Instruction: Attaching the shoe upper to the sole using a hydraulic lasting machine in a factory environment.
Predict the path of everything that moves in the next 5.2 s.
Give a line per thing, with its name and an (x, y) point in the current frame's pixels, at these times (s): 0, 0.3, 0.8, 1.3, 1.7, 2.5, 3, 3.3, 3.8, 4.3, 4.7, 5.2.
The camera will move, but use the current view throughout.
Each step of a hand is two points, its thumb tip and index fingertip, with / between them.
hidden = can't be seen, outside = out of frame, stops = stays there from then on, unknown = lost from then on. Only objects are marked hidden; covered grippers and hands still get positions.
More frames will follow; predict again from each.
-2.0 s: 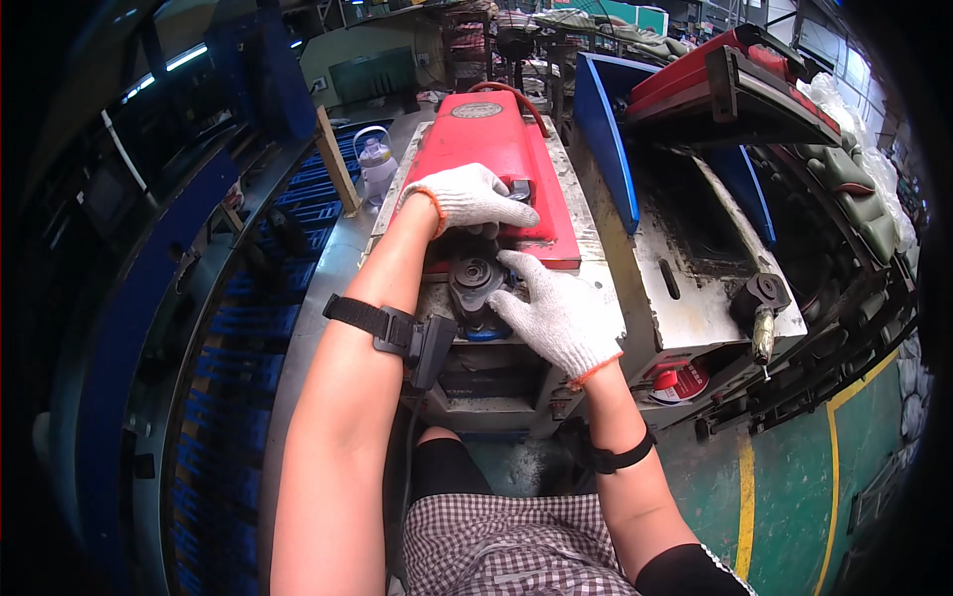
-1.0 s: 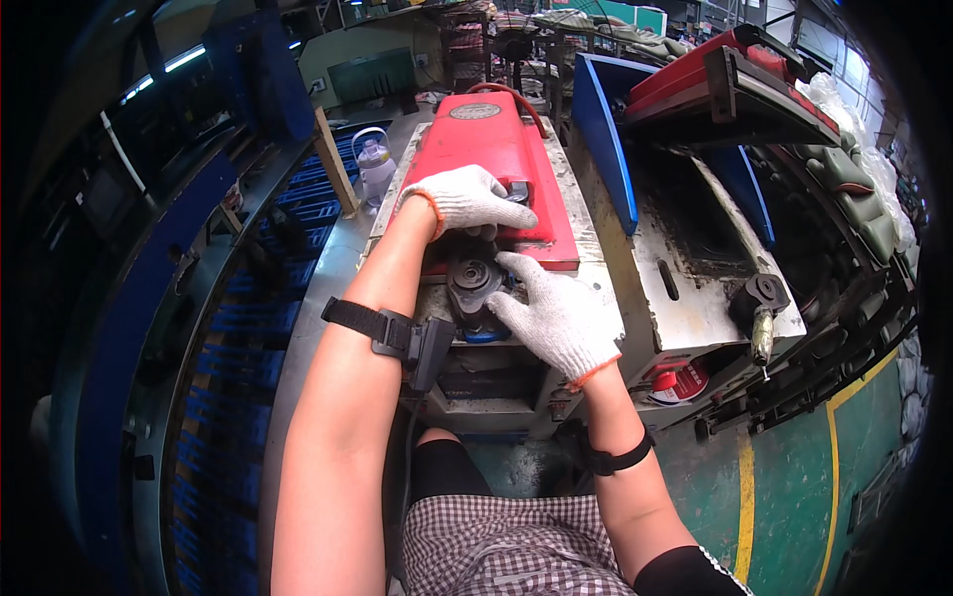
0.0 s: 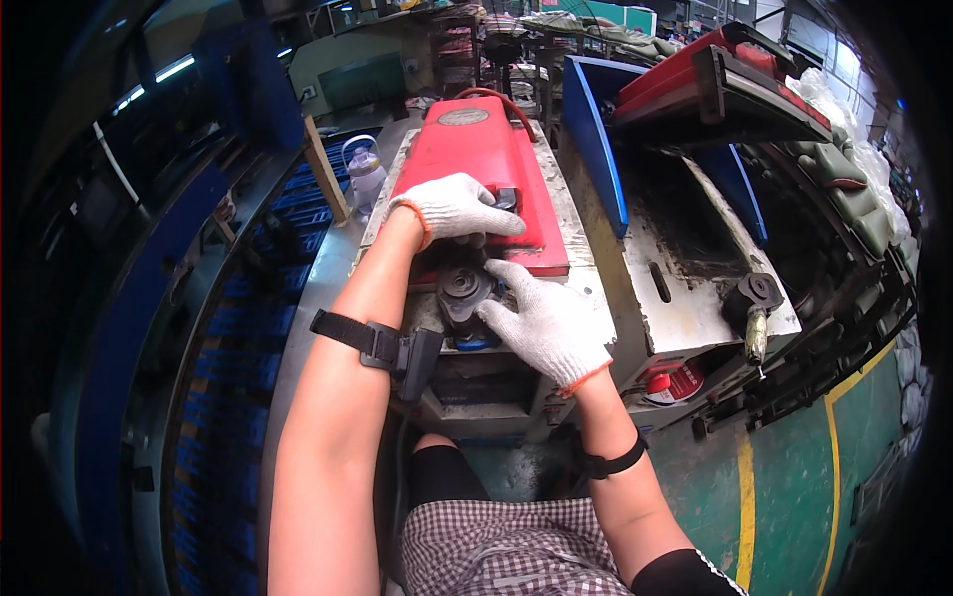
red press lid: (715, 89) (715, 89) (715, 89) (715, 89) (715, 89) (715, 89) (715, 89) (715, 89) (715, 89) (715, 89) (715, 89) (752, 109)
black leather shoe on a last: hidden hidden hidden hidden hidden (190, 503) (181, 466) (185, 466) (198, 486) (268, 421) (642, 289) (677, 178)
left hand: (516, 230)/(488, 235) (526, 231)/(497, 235) (529, 236)/(495, 232) (530, 236)/(496, 232) (526, 237)/(493, 226) (192, 454)/(200, 456) (172, 458)/(192, 460) (174, 465)/(187, 459) (182, 485)/(192, 474) (258, 483)/(272, 420) (580, 346)/(542, 250) (729, 80)/(692, 14)
right hand: (484, 306)/(497, 265) (491, 305)/(502, 265) (499, 304)/(507, 264) (499, 304)/(507, 263) (498, 303)/(507, 263) (514, 288)/(509, 250) (518, 299)/(516, 258) (518, 300)/(516, 259) (508, 300)/(511, 260) (481, 384)/(483, 324) (705, 327)/(668, 265) (703, 205)/(707, 174)

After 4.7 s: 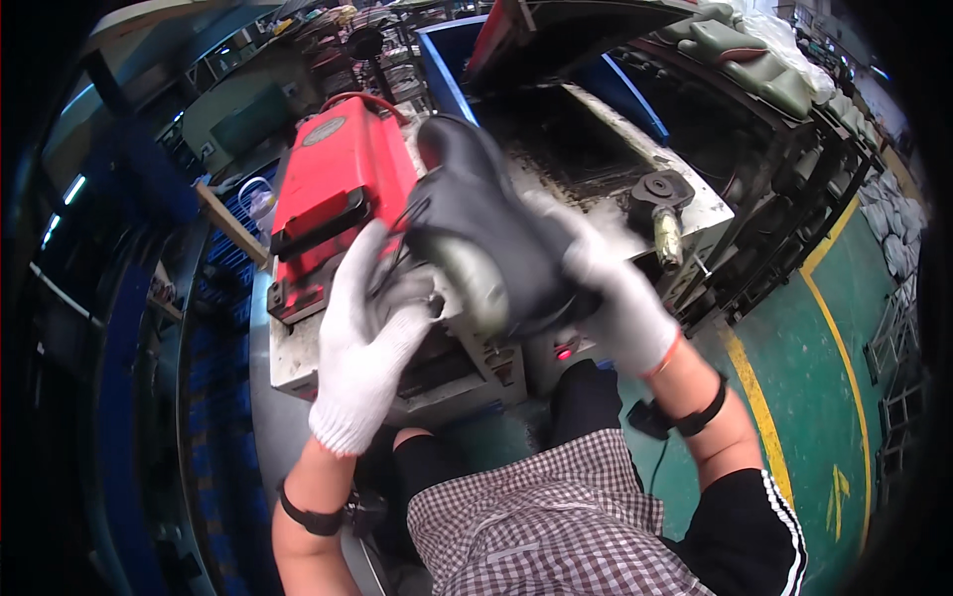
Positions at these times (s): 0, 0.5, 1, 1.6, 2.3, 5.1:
red press lid: (558, 33) (583, 12) (567, 17) (583, 97) (557, 100) (565, 117)
black leather shoe on a last: (488, 238) (545, 108) (554, 123) hidden hidden hidden
left hand: (429, 317)/(386, 238) outside outside (601, 125)/(617, 80) (609, 179)/(620, 124) (387, 232)/(355, 252)
right hand: (559, 256)/(524, 202) (579, 126)/(579, 93) (581, 162)/(566, 121) (630, 277)/(618, 252) (650, 138)/(646, 123) (647, 147)/(649, 153)

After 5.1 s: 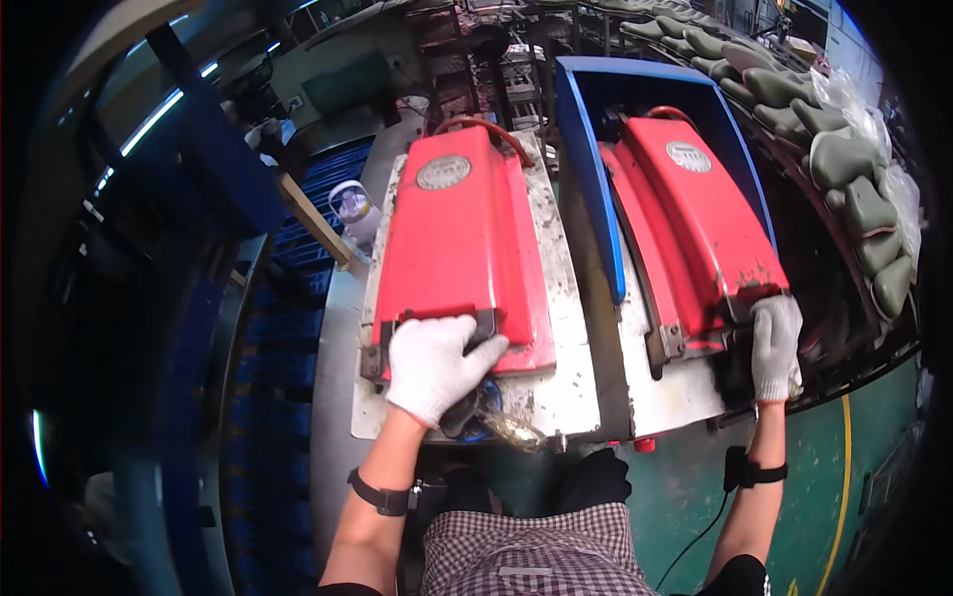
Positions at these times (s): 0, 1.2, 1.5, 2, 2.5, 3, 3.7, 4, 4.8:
red press lid: (451, 246) (451, 246) (451, 246) (451, 246) (451, 246) (451, 246) (451, 246) (445, 240) (394, 128)
metal locking lever with taped handle: (474, 408) (474, 408) (474, 408) (474, 408) (474, 408) (474, 408) (467, 418) (469, 416) (449, 409)
left hand: (504, 343)/(466, 350) (506, 360)/(448, 366) (505, 361)/(455, 365) (507, 358)/(458, 362) (507, 358)/(456, 360) (506, 359)/(456, 360) (514, 356)/(465, 360) (488, 355)/(464, 351) (325, 252)/(288, 177)
right hand: (763, 313)/(761, 316) (748, 325)/(747, 324) (752, 327)/(749, 328) (753, 323)/(749, 324) (753, 321)/(749, 325) (758, 319)/(758, 312) (444, 469)/(461, 485) (453, 467)/(463, 473) (456, 279)/(469, 245)

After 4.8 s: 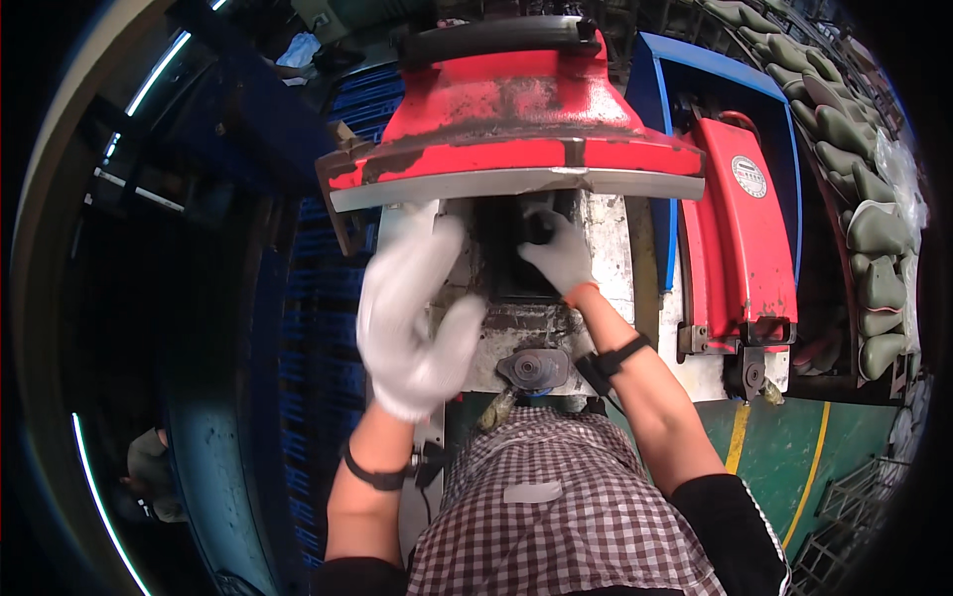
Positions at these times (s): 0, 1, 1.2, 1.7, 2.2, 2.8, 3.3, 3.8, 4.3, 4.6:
black leather shoe on a last: (533, 238) (307, 328) (324, 326) (304, 287) (317, 296) stops
left hand: (482, 302)/(442, 229) (392, 358)/(411, 337) (359, 347)/(360, 344) (320, 305)/(309, 304) (388, 363)/(375, 344) (423, 418)/(396, 378) (430, 423)/(398, 380) (435, 421)/(404, 380) (428, 415)/(401, 390) (422, 414)/(389, 396)
right hand: (527, 249)/(538, 213) (495, 349)/(488, 318) (518, 359)/(513, 336) (534, 358)/(527, 345) (536, 351)/(533, 341) (534, 345)/(534, 339) (533, 343)/(534, 338) (540, 340)/(540, 335) (548, 338)/(550, 332) (549, 338)/(550, 332)

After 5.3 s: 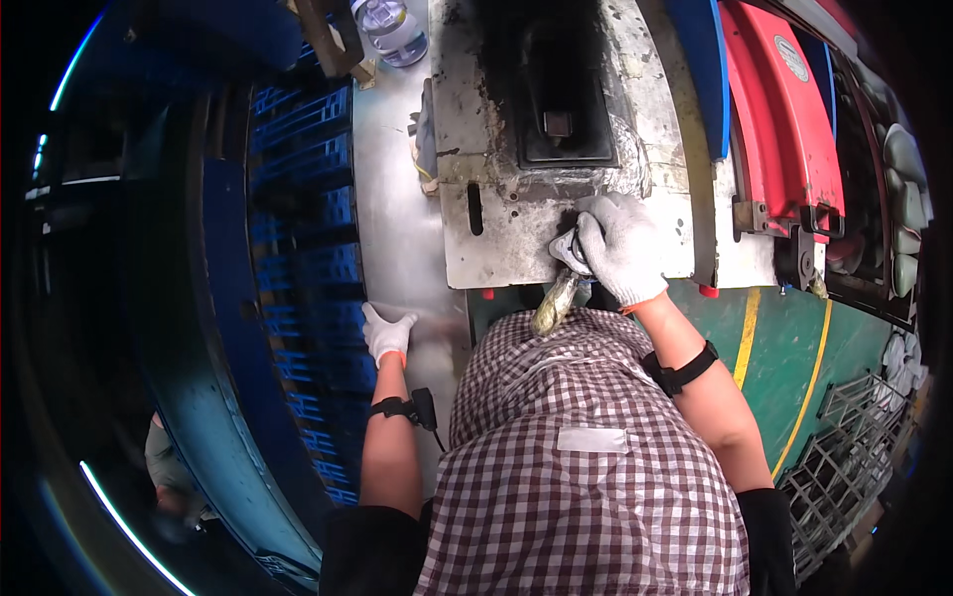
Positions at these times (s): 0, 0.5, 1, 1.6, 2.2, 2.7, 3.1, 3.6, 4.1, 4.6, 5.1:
black leather shoe on a last: hidden hidden hidden hidden hidden hidden hidden (333, 395) (325, 404) (334, 390) (539, 107)
left hand: (415, 317)/(364, 304) (414, 317)/(362, 304) (417, 317)/(363, 303) (416, 318)/(364, 306) (416, 320)/(364, 307) (416, 322)/(364, 309) (416, 318)/(367, 304) (334, 399)/(340, 416) (308, 401)/(315, 390) (331, 406)/(340, 386) (456, 220)/(402, 173)
right hand: (587, 216)/(585, 211) (587, 215)/(585, 211) (590, 215)/(587, 209) (590, 215)/(589, 211) (590, 218)/(587, 214) (589, 219)/(588, 216) (592, 219)/(590, 213) (621, 203)/(614, 194) (644, 201)/(637, 195) (571, 232)/(571, 210) (547, 157)/(553, 97)

